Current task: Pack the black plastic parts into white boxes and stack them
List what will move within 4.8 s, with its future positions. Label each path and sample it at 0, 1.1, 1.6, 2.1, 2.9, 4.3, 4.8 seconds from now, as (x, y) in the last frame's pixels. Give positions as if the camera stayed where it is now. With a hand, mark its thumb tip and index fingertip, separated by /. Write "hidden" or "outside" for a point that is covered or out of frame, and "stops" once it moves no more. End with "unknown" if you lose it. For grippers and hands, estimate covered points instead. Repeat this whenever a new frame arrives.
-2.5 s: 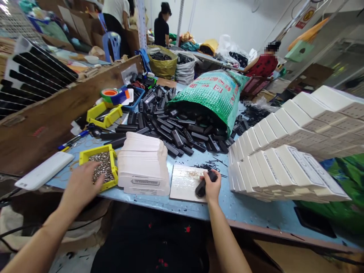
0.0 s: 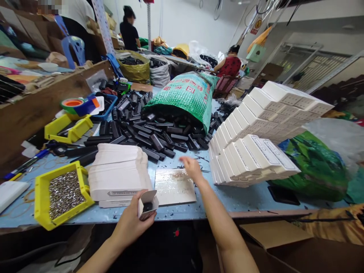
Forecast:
white cardboard box: (147, 206) (145, 197) (175, 189) (285, 156) stops
black plastic part: hidden hidden hidden hidden (171, 192) (174, 193) (179, 183)
white cardboard box: hidden hidden hidden hidden (120, 196) (127, 197) (129, 216)
left hand: (151, 212)/(144, 193) (149, 203)/(140, 176) unknown
right hand: (182, 162)/(179, 166) (145, 196)/(140, 189) (179, 205)/(187, 178) (238, 145)/(239, 142) (184, 175)/(181, 172) (173, 186)/(176, 186) (155, 199)/(154, 188)

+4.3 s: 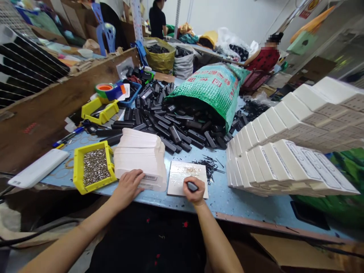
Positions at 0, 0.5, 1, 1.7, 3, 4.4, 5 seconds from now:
black plastic part: (192, 186) (199, 177) (199, 177) (198, 177) (170, 181) hidden hidden
white cardboard box: (146, 180) (149, 197) (164, 189) (153, 197) (167, 184) (347, 175) (349, 174)
left hand: (145, 186)/(148, 177) (153, 197)/(157, 195) (160, 203)/(165, 187) (158, 181)/(152, 163) (168, 192)/(165, 170) (106, 163)/(101, 169) (125, 176)/(124, 172)
right hand: (191, 179)/(194, 179) (174, 188)/(174, 177) (175, 188)/(171, 184) (197, 185)/(186, 178) (178, 178)/(176, 174) (362, 165)/outside (194, 144)/(197, 137)

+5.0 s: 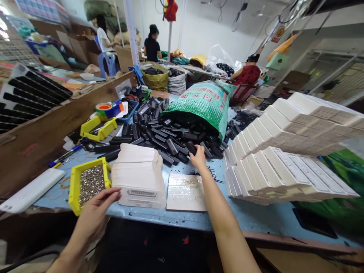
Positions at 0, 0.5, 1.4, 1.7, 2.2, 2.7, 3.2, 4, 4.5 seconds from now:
black plastic part: (192, 148) (192, 189) (194, 193) (192, 199) (194, 190) (194, 191) (194, 191) (197, 200) (164, 203)
white cardboard box: (140, 195) (140, 195) (140, 195) (145, 195) (145, 205) (149, 218) (162, 211) (148, 195) (165, 202)
left hand: (123, 192)/(122, 188) (173, 199)/(170, 194) (178, 200)/(171, 200) (145, 205)/(148, 194) (147, 212)/(151, 211) (160, 213)/(165, 205) (169, 224)/(168, 188) (140, 188)/(145, 182) (165, 212)/(162, 191)
right hand: (191, 155)/(194, 148) (201, 179)/(198, 180) (201, 183)/(199, 183) (189, 196)/(192, 196) (187, 191)/(187, 184) (163, 205)/(162, 195) (171, 203)/(165, 192) (195, 200)/(202, 189) (199, 163)/(196, 165)

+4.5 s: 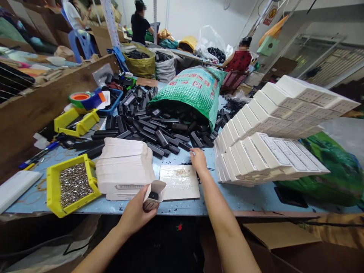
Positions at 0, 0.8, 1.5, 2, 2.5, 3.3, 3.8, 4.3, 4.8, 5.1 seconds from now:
white cardboard box: (154, 196) (150, 194) (151, 193) (149, 201) (295, 148) stops
black plastic part: hidden hidden hidden hidden hidden (180, 179) (178, 182) (177, 189) (188, 177) (188, 179)
left hand: (155, 204)/(151, 185) (152, 199)/(154, 183) (157, 199)/(154, 179) (151, 192)/(144, 173) unknown
right hand: (188, 153)/(186, 155) (159, 184)/(159, 181) (156, 188)/(152, 181) (147, 220)/(157, 182) (267, 146)/(274, 136) (179, 175)/(177, 172) (180, 175)/(178, 177) (174, 186)/(176, 186) (187, 174)/(194, 166) (188, 186)/(189, 180)

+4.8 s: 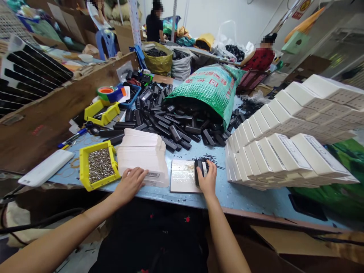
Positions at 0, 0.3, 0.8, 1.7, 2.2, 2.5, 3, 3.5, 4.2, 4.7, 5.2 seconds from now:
black plastic part: (199, 171) (199, 172) (200, 172) (200, 172) (189, 179) (201, 172) (161, 175) hidden hidden hidden hidden
white cardboard box: (147, 177) (147, 178) (160, 185) (155, 198) (154, 181) (174, 185) (160, 179) (164, 178) (163, 176) (296, 145) (301, 149)
thin black pin: hidden hidden hidden hidden hidden hidden (202, 150) (175, 169) hidden hidden hidden
left hand: (143, 180)/(148, 172) (143, 181)/(148, 177) (163, 199)/(163, 183) (167, 196)/(163, 167) (146, 173)/(152, 168) (163, 184)/(168, 184) (164, 187)/(158, 170) (164, 187)/(161, 164) (168, 182)/(160, 160) unknown
right hand: (198, 168)/(205, 161) (199, 178)/(200, 173) (161, 190)/(160, 187) (175, 189)/(169, 178) (189, 186)/(199, 172) (196, 181)/(196, 162) (194, 154)/(192, 154) (184, 162)/(184, 158) (161, 183)/(161, 169) (295, 154)/(307, 140) (195, 137)/(194, 126)

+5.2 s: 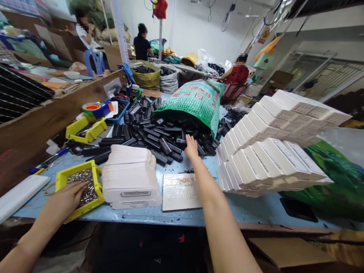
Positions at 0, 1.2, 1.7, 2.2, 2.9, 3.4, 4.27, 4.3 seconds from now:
black plastic part: hidden (181, 189) (189, 196) (191, 193) (191, 193) (193, 191) hidden hidden
white cardboard box: (134, 196) (134, 196) (137, 196) (142, 214) (154, 208) (143, 220) (152, 196) (152, 194)
left hand: (87, 185)/(86, 187) (165, 198)/(158, 194) (137, 203)/(139, 192) (152, 206)/(157, 200) (163, 217)/(156, 180) (147, 199)/(145, 186) (157, 205)/(150, 186) (157, 204)/(150, 187)
right hand: (185, 148)/(183, 138) (190, 179)/(189, 180) (184, 193)/(185, 193) (160, 199)/(159, 186) (161, 207)/(155, 194) (197, 202)/(183, 195) (192, 160)/(191, 161) (192, 160)/(191, 161)

